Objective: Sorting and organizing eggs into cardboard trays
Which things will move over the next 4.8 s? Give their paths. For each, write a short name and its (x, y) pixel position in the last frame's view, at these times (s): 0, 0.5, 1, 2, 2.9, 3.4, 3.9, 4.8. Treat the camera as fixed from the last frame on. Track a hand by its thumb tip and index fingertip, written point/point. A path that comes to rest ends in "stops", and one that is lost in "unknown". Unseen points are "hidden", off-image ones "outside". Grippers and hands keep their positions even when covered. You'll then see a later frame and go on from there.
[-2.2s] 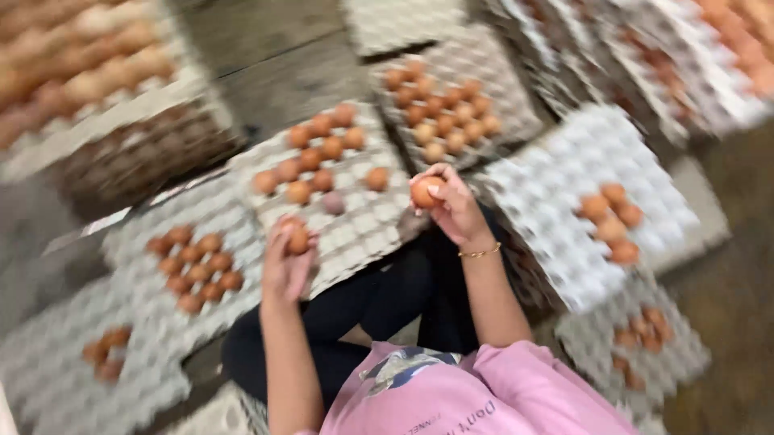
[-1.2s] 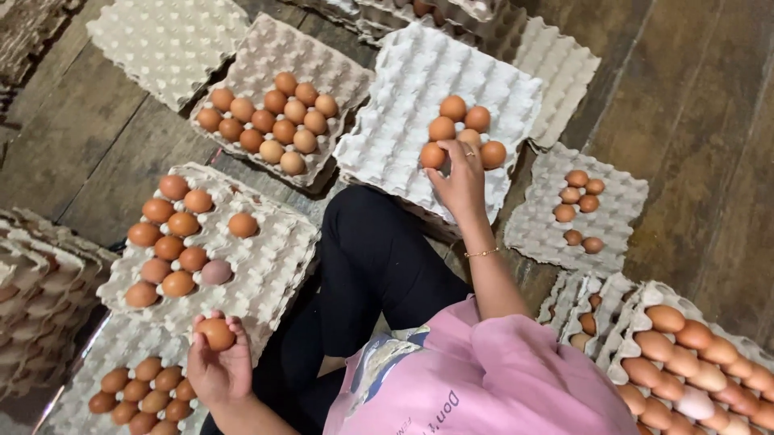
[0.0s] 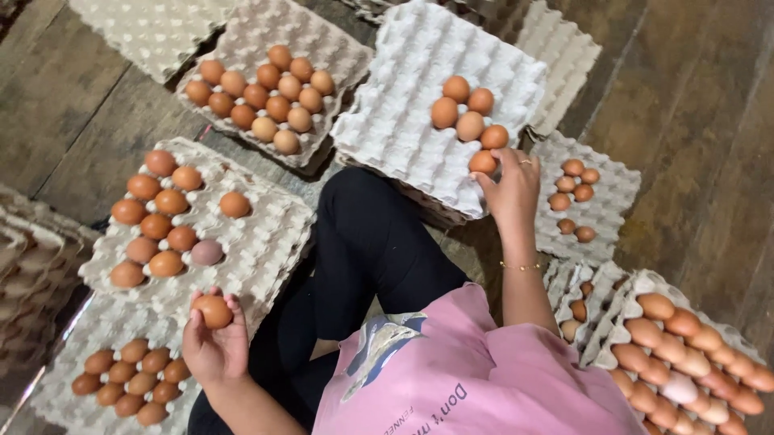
large brown egg: (483, 163) (452, 181) stops
brown egg: (213, 312) (194, 334) (161, 377) (107, 343) stops
light brown egg: (166, 263) (166, 263) (166, 263) (166, 263) (158, 268) (130, 328) (111, 420) (131, 434)
reddish-brown egg: (181, 238) (181, 238) (181, 238) (181, 238) (174, 242) (148, 286) (158, 333) (151, 366)
left hand: (197, 311)/(200, 295) (163, 342)/(167, 331) (159, 395)/(130, 414) (153, 411)/outside (168, 273)/(130, 273) (139, 342)/(105, 341) (124, 413)/(92, 421) (142, 433)/outside
right hand: (472, 179)/(491, 155) (230, 269)/(220, 258) (149, 368)/(145, 363) (110, 350)/(95, 339) (174, 255)/(164, 232) (169, 290)/(143, 263) (162, 338)/(148, 327) (166, 373)/(138, 351)

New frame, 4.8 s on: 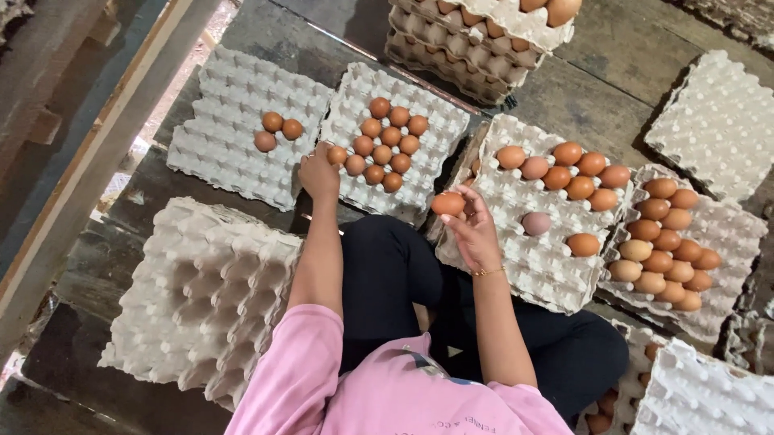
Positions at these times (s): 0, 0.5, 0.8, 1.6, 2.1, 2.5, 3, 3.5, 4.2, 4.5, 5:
reddish-brown egg: (449, 204) (436, 200) (438, 205) (286, 144) (282, 143) (285, 149) stops
pale mauve egg: (536, 222) (536, 222) (536, 222) (536, 222) (536, 222) (536, 222) (536, 222) (552, 228) (448, 223) (383, 202) (371, 202)
orange-brown egg: (583, 245) (583, 245) (583, 245) (583, 245) (583, 245) (583, 245) (584, 244) (587, 255) (493, 234) (453, 212) (434, 226)
left hand: (339, 165)/(328, 150) (430, 219)/(435, 183) (426, 216)/(421, 199) (291, 151)/(271, 141) (285, 153)/(269, 141) (262, 133)/(256, 129) (522, 236)/(536, 209) (551, 239)/(552, 211) (450, 187)/(454, 204) (360, 173)/(384, 178) (360, 196)/(373, 172)
right hand: (442, 217)/(457, 188) (428, 212)/(445, 186) (428, 215)/(447, 192) (423, 218)/(423, 208) (419, 218)/(417, 210) (527, 232)/(527, 227) (578, 249)/(608, 245) (583, 264)/(604, 245) (532, 216)/(497, 221) (461, 217)/(459, 200) (439, 208)/(429, 201)

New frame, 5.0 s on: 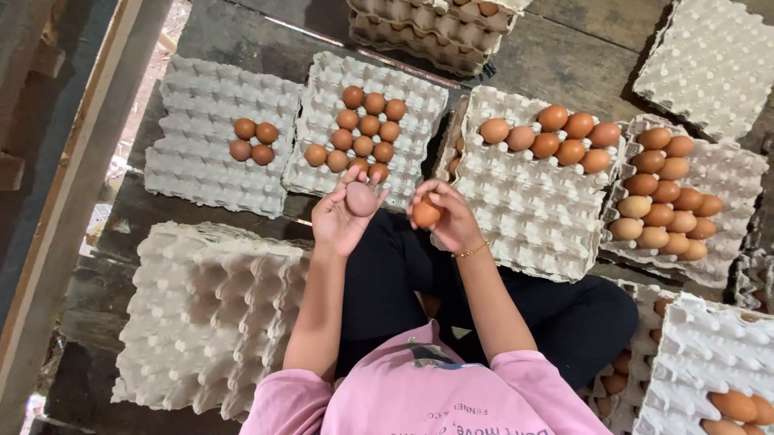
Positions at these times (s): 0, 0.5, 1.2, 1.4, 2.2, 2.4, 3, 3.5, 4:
pale mauve egg: (359, 198) (475, 226) outside outside (582, 277) (665, 318) (705, 384) (407, 187) (315, 119)
orange-brown egg: (427, 213) (486, 258) outside outside (619, 309) (689, 364) (716, 426) (438, 193) (368, 121)
left hand: (346, 194)/(356, 167) (456, 236)/(459, 214) (452, 212)/(456, 194) (455, 213)/(459, 198) (480, 248)/(491, 226) (424, 212)/(429, 191) (432, 203)/(438, 187) (424, 194)/(414, 164) (314, 118)/(305, 105)
right hand: (430, 194)/(418, 189) (495, 230)/(484, 212) outside outside (594, 294)/(606, 262) (673, 339)/(699, 325) (705, 392)/(726, 391) (410, 199)/(413, 174) (371, 115)/(366, 111)

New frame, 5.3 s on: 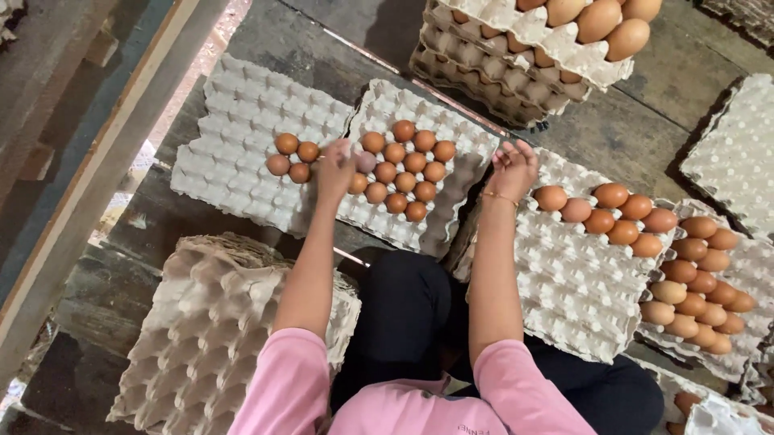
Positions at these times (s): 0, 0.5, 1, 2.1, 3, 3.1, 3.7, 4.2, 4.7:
pale mauve egg: (364, 162) (365, 161) (363, 162) (654, 423) outside outside outside stops
tan egg: (550, 198) (550, 198) (550, 198) (550, 198) (550, 198) (550, 198) (550, 198) (546, 201) (485, 219)
pinkish-brown egg: (576, 210) (576, 210) (576, 210) (576, 210) (576, 210) (576, 210) (576, 210) (567, 210) (530, 226)
left hand: (357, 149)/(347, 140) (374, 172)/(365, 150) (374, 177)/(361, 147) (584, 367)/(631, 354) (562, 314)/(577, 291) (562, 314)/(579, 292) (521, 258)/(538, 230) (538, 218)/(558, 193) (488, 241)/(485, 200)
right hand: (514, 151)/(520, 142) (453, 156)/(450, 152) (478, 177)/(474, 171) (631, 414)/(668, 408) outside outside (647, 332)/(672, 328) (569, 231)/(579, 210) (543, 244)/(542, 215)

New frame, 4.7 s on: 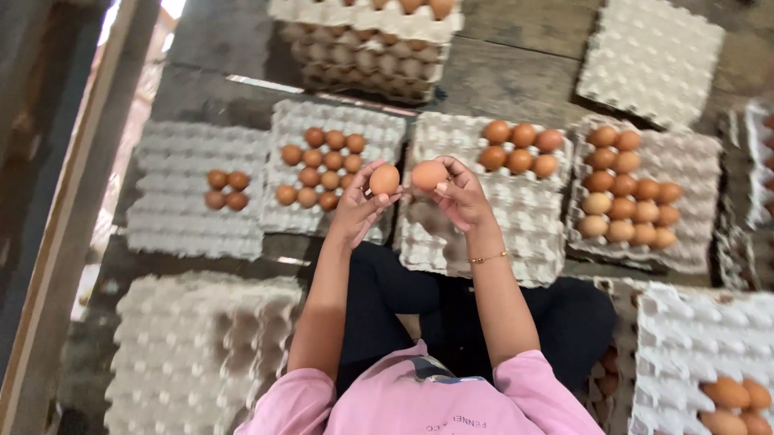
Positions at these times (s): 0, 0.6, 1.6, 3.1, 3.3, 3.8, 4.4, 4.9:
tan egg: (385, 180) (272, 175) (287, 171) stops
pinkish-brown egg: (428, 175) (323, 153) (379, 149) (371, 168) stops
dark orange-brown egg: (492, 158) (492, 158) (492, 158) (495, 159) (446, 183) (365, 222) (369, 190) (368, 188)
light orange-brown egg: (545, 166) (545, 166) (545, 166) (552, 177) (512, 196) (407, 216) (428, 198) (410, 203)
left hand: (389, 197)/(381, 165) (282, 182)/(266, 169) (296, 181)/(278, 169) (499, 176)/(496, 145) (449, 195)/(440, 171) (375, 239)/(361, 203) (368, 195)/(366, 177) (396, 219)/(380, 179)
right hand: (436, 184)/(434, 162) (321, 160)/(325, 140) (372, 150)/(384, 143) (556, 187)/(569, 170) (511, 216)/(529, 184) (417, 225)/(416, 197) (440, 206)/(441, 186) (418, 213)/(423, 193)

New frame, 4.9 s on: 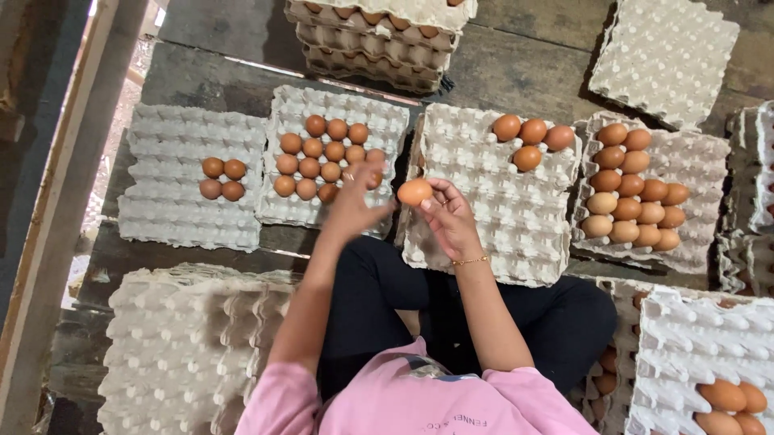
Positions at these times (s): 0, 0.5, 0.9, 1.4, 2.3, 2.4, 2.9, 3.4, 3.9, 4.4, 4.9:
light orange-brown egg: (415, 192) (258, 177) (179, 160) (182, 160) stops
brown egg: (507, 127) (507, 127) (507, 127) (507, 127) (507, 127) (507, 127) (505, 117) (485, 141) (404, 174) (287, 198) (298, 202)
brown egg: (526, 158) (526, 158) (526, 158) (526, 158) (526, 158) (526, 158) (520, 148) (529, 162) (459, 176) (319, 202) (315, 206)
left hand: (400, 209)/(386, 166) (264, 187)/(250, 174) (181, 160)/(171, 161) (185, 170)/(174, 162) (272, 138)/(231, 102) (336, 122)/(317, 111) (501, 138)/(515, 113) (501, 153)/(500, 127) (400, 167)/(411, 148) (294, 200)/(282, 186) (300, 209)/(290, 195)
right hand: (424, 203)/(429, 182) (359, 221)/(359, 204) (386, 237)/(384, 229) (393, 235)/(389, 226) (564, 132)/(584, 125) (566, 136)/(587, 129) (513, 155)/(532, 135) (536, 176)/(547, 151) (468, 180)/(467, 158) (315, 209)/(312, 188) (318, 217)/(300, 198)

